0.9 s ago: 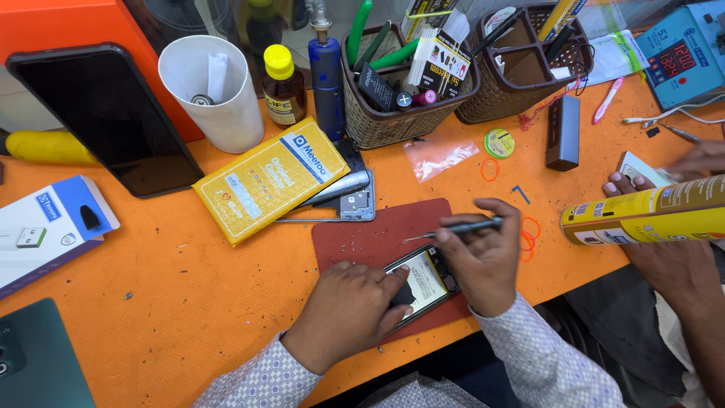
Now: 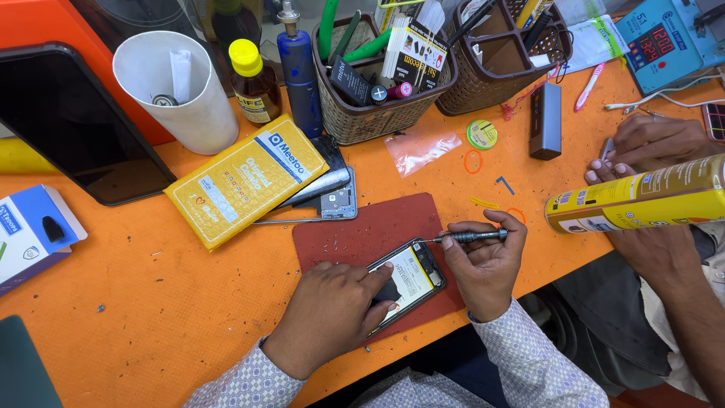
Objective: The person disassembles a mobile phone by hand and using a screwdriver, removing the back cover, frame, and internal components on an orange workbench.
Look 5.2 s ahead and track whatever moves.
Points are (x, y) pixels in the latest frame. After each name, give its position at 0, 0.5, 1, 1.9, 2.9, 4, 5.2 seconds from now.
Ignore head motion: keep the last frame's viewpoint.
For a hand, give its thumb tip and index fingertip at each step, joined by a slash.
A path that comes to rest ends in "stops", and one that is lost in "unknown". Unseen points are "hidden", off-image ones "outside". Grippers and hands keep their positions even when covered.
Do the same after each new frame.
black precision screwdriver: (467, 237) (444, 236) (439, 235) (407, 228) (468, 261) (443, 245) (463, 250)
left hand: (388, 310)/(385, 271) (394, 333)/(383, 271) (392, 333)/(383, 270) (392, 332)/(383, 270) (395, 332)/(385, 271) (392, 333)/(384, 268) (390, 293)/(392, 256)
right hand: (451, 242)/(487, 215) (422, 248)/(441, 229) (434, 253)/(446, 222) (391, 239)/(416, 202) (447, 263)/(478, 243) (434, 256)/(456, 226) (448, 248)/(470, 224)

